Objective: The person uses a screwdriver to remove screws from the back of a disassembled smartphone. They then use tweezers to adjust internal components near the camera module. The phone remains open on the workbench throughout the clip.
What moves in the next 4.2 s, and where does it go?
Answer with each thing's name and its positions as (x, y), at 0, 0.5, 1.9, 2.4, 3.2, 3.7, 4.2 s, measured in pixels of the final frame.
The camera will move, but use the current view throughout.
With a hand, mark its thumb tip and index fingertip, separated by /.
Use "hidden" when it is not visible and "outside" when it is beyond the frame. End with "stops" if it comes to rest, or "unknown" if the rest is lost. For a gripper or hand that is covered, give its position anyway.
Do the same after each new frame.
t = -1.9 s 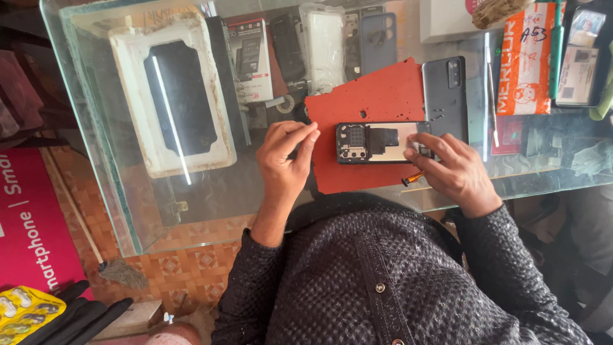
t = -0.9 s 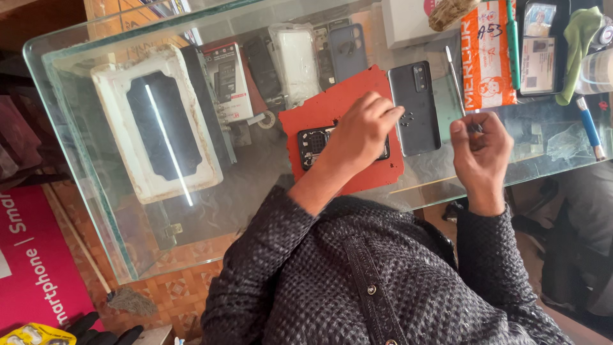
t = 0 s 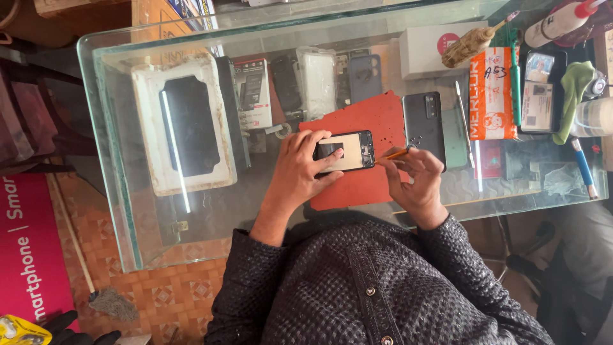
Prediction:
orange precision screwdriver: (396, 154) (390, 156) (374, 161) (374, 162) (398, 148) (405, 141) (400, 140)
left hand: (341, 175)/(338, 156) (344, 175)/(339, 155) (343, 174)/(340, 154) (350, 172)/(342, 149) (365, 170)/(362, 168) (359, 167)/(356, 166) (361, 166)/(359, 167)
right hand: (388, 162)/(413, 150) (382, 161)/(404, 150) (373, 167)/(384, 153) (372, 170)/(387, 153) (390, 157)/(417, 135) (396, 152)/(428, 126) (390, 151)/(419, 124)

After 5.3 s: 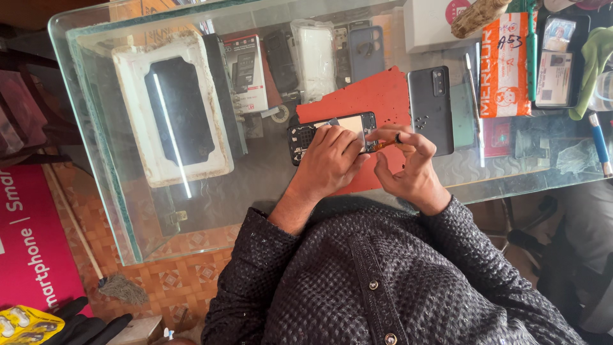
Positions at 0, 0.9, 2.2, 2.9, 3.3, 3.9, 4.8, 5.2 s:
orange precision screwdriver: (384, 144) (405, 133) (391, 130) (380, 131) (383, 132) (351, 173) (392, 129) (382, 135)
left hand: (366, 156)/(361, 143) (363, 146)/(359, 147) (351, 145)/(347, 137) (351, 146)/(347, 139) (352, 145)/(347, 138) (342, 135)/(339, 130) stops
right hand: (379, 149)/(401, 135) (390, 143)/(428, 126) (382, 138)/(408, 125) (375, 135)/(392, 121) (377, 140)/(389, 123) (366, 163)/(345, 148) (382, 135)/(406, 122) (377, 139)/(394, 127)

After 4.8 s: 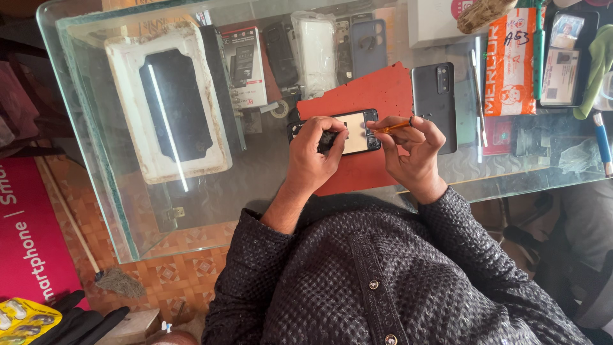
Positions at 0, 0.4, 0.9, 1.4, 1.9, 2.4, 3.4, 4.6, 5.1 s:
orange precision screwdriver: (394, 127) (383, 132) (374, 129) (380, 123) (386, 121) (390, 116) (360, 136) (434, 98) (393, 98)
left hand: (344, 133)/(338, 127) (346, 132)/(338, 127) (344, 133)/(337, 127) (343, 132)/(337, 128) (344, 132)/(338, 127) (344, 131)/(338, 127) (344, 130)/(336, 125) (380, 127)/(377, 114) (359, 156)/(351, 133)
right hand: (384, 132)/(409, 119) (378, 137)/(396, 125) (373, 140)/(388, 125) (373, 131)/(391, 111) (373, 134)/(402, 109) (389, 134)/(396, 109) (358, 141)/(381, 136) (438, 112)/(437, 102) (383, 107)/(410, 89)

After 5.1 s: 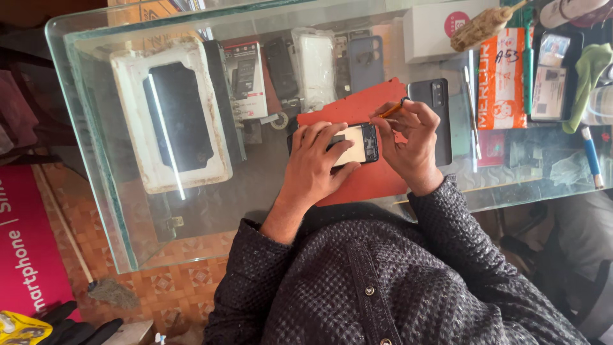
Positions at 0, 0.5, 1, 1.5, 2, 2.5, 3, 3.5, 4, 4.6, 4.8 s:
orange precision screwdriver: (390, 111) (377, 117) (376, 115) (371, 118) (375, 115) (378, 115) (365, 156) (355, 172) (336, 156) (335, 150) (352, 154)
left hand: (357, 167)/(349, 144) (356, 166)/(347, 146) (356, 166)/(347, 147) (355, 166)/(348, 147) (357, 166)/(349, 146) (357, 165)/(348, 147) (356, 164)/(348, 147) (361, 160)/(364, 140) (345, 147)/(343, 133) (347, 150)/(341, 146) (354, 155)/(354, 144)
right hand: (380, 119)/(406, 103) (370, 128)/(387, 116) (369, 121)/(383, 104) (369, 129)/(380, 112) (371, 123)/(385, 105) (368, 125)/(393, 104) (373, 140)/(366, 119) (367, 137)/(361, 131) (362, 125)/(370, 123) (425, 119)/(435, 121) (440, 129)/(440, 125)

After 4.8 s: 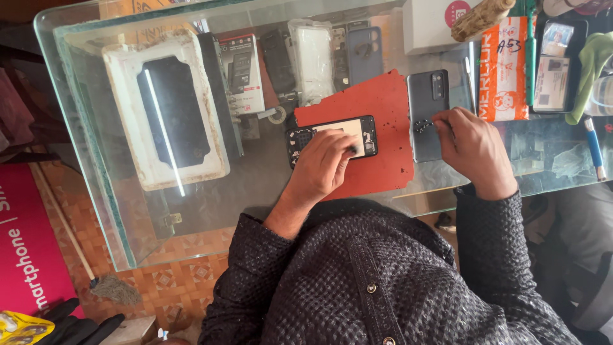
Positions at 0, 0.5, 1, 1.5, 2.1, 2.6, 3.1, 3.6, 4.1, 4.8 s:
orange precision screwdriver: (351, 149) (378, 141) (395, 124) (389, 130) (384, 131) (383, 132) (396, 124) (396, 126) (416, 117) (415, 122)
left hand: (353, 149)/(353, 138) (362, 152)/(349, 141) (369, 161)/(353, 128) (368, 158)/(353, 126) (369, 158)/(353, 126) (368, 157)/(353, 127) (366, 157)/(353, 127) (366, 157)/(353, 128) (369, 141)/(367, 133) (368, 129)/(361, 128)
right hand: (440, 122)/(440, 118) (376, 147)/(383, 121) (392, 128)/(417, 113) (385, 133)/(402, 122) (374, 138)/(391, 121) (378, 140)/(395, 126) (375, 130)/(404, 107) (386, 131)/(405, 114) (403, 126)/(440, 98) (404, 131)/(442, 104)

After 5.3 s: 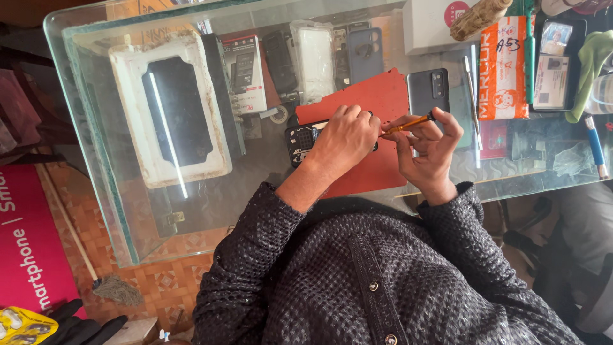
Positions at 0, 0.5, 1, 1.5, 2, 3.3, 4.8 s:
orange precision screwdriver: (408, 124) (413, 125) (422, 121) (411, 128) (407, 130) (399, 128) (402, 141)
left hand: (369, 128)/(362, 131) (369, 132)/(364, 134) (365, 138)/(362, 134) (368, 137)/(364, 138) (369, 141)/(366, 137) (358, 135)/(349, 131) (343, 136)/(341, 130)
right hand: (397, 133)/(432, 109) (402, 133)/(436, 116) (407, 131)/(437, 104) (407, 131)/(407, 115) (403, 136)/(403, 121) (393, 130)/(397, 120) (389, 149)/(418, 139)

